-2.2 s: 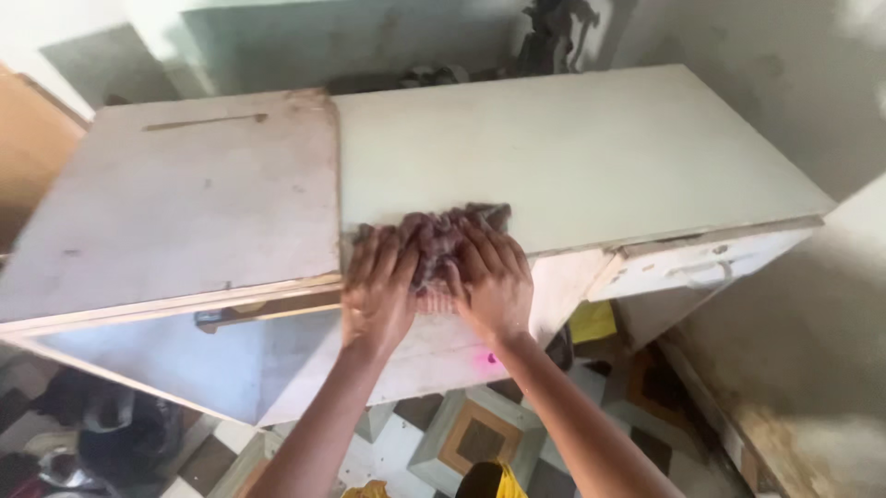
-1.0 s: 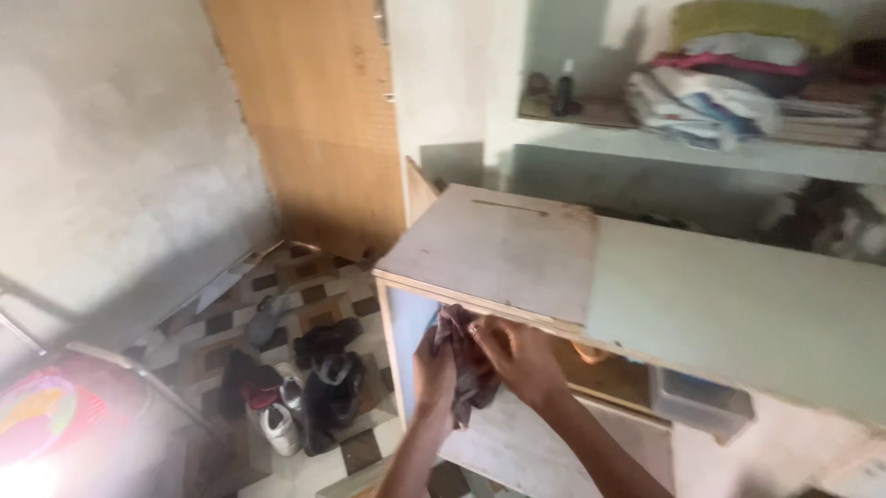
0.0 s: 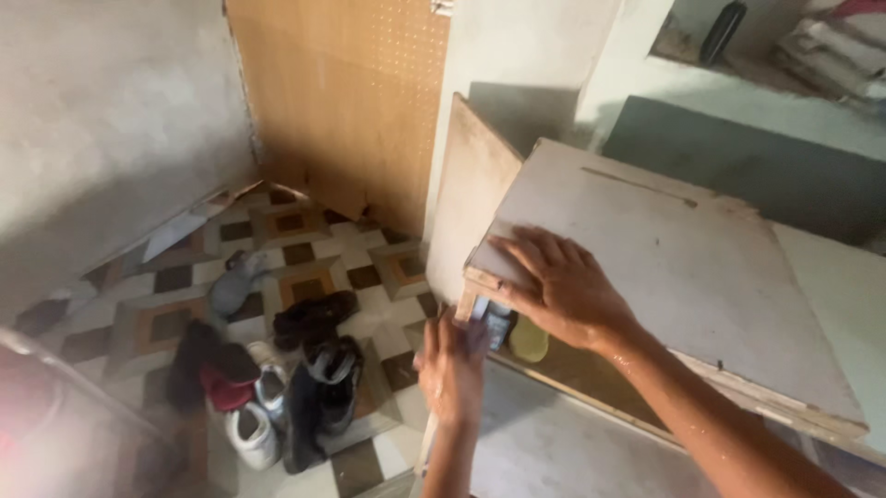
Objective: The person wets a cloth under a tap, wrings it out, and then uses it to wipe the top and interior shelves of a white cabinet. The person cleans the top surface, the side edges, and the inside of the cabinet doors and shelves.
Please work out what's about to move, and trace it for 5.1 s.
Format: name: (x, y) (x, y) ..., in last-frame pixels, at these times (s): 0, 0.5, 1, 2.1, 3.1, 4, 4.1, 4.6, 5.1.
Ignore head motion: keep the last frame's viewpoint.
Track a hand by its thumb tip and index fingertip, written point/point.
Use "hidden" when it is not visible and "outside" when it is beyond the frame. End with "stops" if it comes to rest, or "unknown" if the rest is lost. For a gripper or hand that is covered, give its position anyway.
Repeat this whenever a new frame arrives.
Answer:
purple checked cloth: (468, 336) (465, 311) (465, 310) (466, 287) (470, 298) (464, 301) (469, 305) (467, 312) (434, 403)
left hand: (484, 331)/(448, 303) (473, 319)/(447, 278) (460, 318)/(453, 294) (475, 289)/(453, 259) (480, 299)/(455, 284) (473, 308)/(451, 290) (469, 308)/(446, 271) (467, 297)/(449, 281) (433, 365)/(419, 368)
right hand: (495, 284)/(500, 232) (496, 276)/(498, 224) (499, 278)/(499, 228) (498, 276)/(501, 225) (495, 276)/(498, 227) (493, 274)/(498, 221) (493, 276)/(498, 222) (491, 280)/(501, 226) (717, 337)/(731, 302)

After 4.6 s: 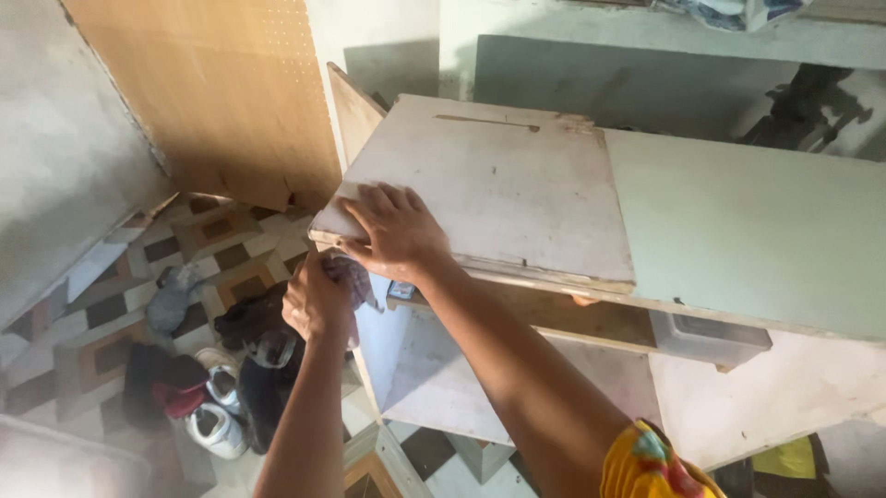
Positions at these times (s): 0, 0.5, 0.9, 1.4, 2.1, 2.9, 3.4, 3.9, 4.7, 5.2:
purple checked cloth: (347, 281) (359, 367) (368, 345) (502, 273) (526, 278) (520, 271) (605, 281) (642, 276) (680, 292) (829, 308)
left hand: (344, 268)/(324, 258) (350, 335)/(340, 341) (345, 330)/(311, 341) (508, 279)/(496, 267) (539, 295)/(531, 273) (532, 278)/(519, 257) (600, 317)/(628, 288) (655, 303)/(690, 288) (674, 324)/(714, 296) (832, 337)/outside
right hand: (339, 249)/(343, 199) (536, 252)/(552, 219) (542, 246)/(550, 213) (539, 243)/(552, 210) (540, 238)/(551, 209) (544, 243)/(551, 207) (793, 287)/(803, 266) (791, 288)/(793, 266) (847, 280)/(829, 261) (854, 282)/(850, 263)

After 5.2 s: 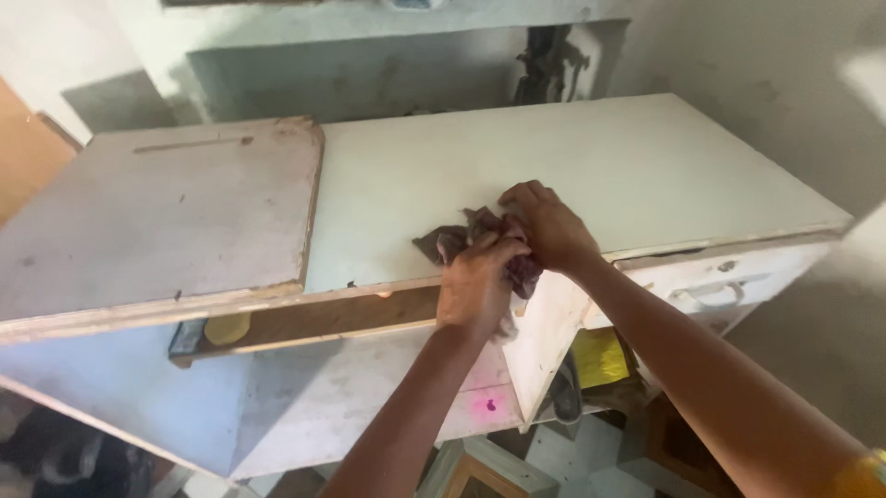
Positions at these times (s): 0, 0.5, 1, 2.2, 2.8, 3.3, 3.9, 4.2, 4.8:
purple checked cloth: (485, 249) (405, 270) (374, 276) (411, 263) (499, 236) (591, 274) (620, 266) (586, 261) (538, 278)
left hand: (494, 274)/(523, 246) (420, 286)/(437, 255) (376, 298)/(398, 257) (433, 280)/(443, 247) (492, 215)/(459, 196) (526, 215)/(521, 192) (481, 212)/(463, 208) stops
right hand: (511, 218)/(509, 202) (508, 219)/(503, 207) (516, 213)/(502, 205) (517, 209)/(509, 207) (519, 206)/(523, 199) (621, 280)/(647, 253) (623, 253)/(641, 243) (585, 259)/(589, 249) (543, 290)/(554, 271)

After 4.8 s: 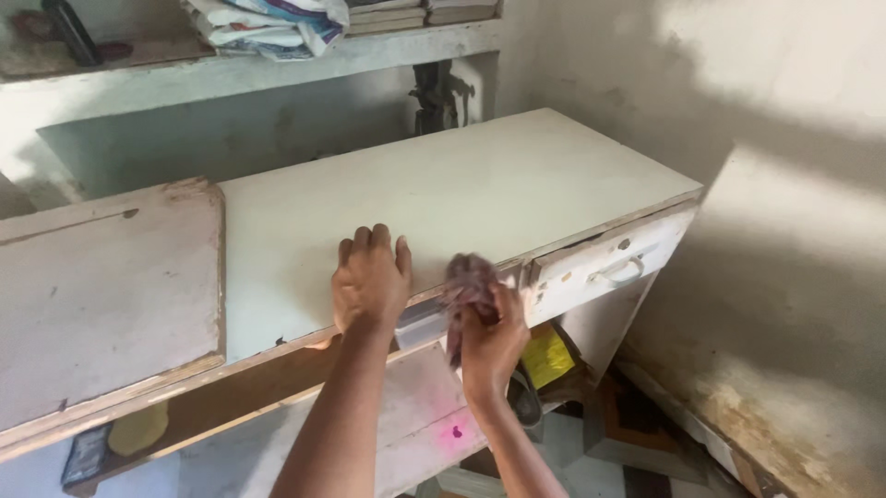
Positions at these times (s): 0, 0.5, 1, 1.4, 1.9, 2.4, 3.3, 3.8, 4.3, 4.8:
purple checked cloth: (469, 295) (474, 292) (465, 302) (573, 272) (563, 270) (561, 266) (544, 275) (553, 272) (557, 277) (560, 283)
right hand: (476, 305)/(482, 285) (483, 309)/(489, 278) (470, 315)/(469, 296) (580, 287)/(594, 260) (566, 264)/(576, 252) (563, 261)/(571, 253) (558, 275)/(545, 262) (576, 280)/(560, 257) (577, 283)/(563, 254) (558, 276)/(549, 257)

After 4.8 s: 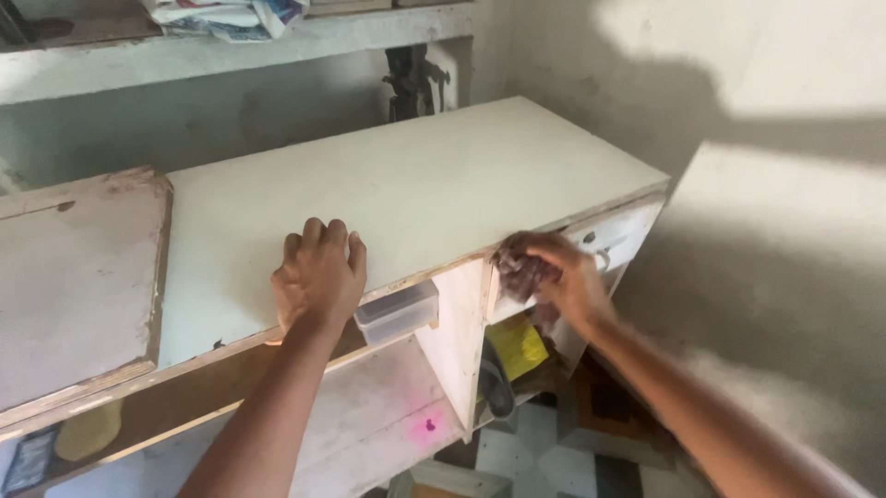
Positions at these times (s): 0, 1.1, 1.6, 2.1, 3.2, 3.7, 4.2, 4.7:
purple checked cloth: (526, 274) (538, 263) (411, 388) (384, 411) outside outside outside outside
left hand: (355, 234)/(339, 243) (362, 233)/(342, 241) (359, 235)/(342, 243) (340, 397)/(315, 367) outside outside outside outside
right hand: (524, 267)/(515, 248) (550, 254)/(532, 235) (421, 375)/(399, 367) (397, 389)/(378, 386) outside outside outside outside

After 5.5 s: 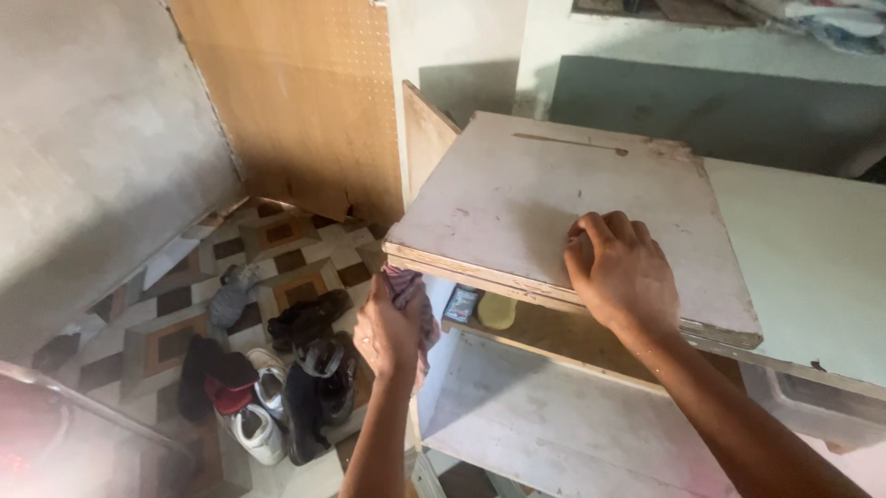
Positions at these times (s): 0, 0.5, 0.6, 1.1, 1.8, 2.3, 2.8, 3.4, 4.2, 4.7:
purple checked cloth: (411, 304) (411, 312) (414, 319) (413, 331) (415, 313) (415, 337) (413, 337) (408, 337) (411, 366) (403, 264)
left hand: (422, 285)/(393, 289) (419, 289)/(392, 293) (421, 295)/(396, 299) (421, 312)/(393, 305) (424, 301)/(385, 288) (421, 322)/(394, 311) (422, 312)/(391, 305) (421, 315)/(388, 303) (336, 368)/(335, 367) (424, 277)/(376, 248)
right hand: (574, 244)/(580, 237) (564, 261)/(575, 244) (563, 261)/(576, 244) (565, 261)/(575, 236) (583, 279)/(588, 255) (547, 319)/(558, 295) outside/(523, 444) (492, 493)/(505, 432) (495, 327)/(497, 311) (436, 275)/(441, 241)

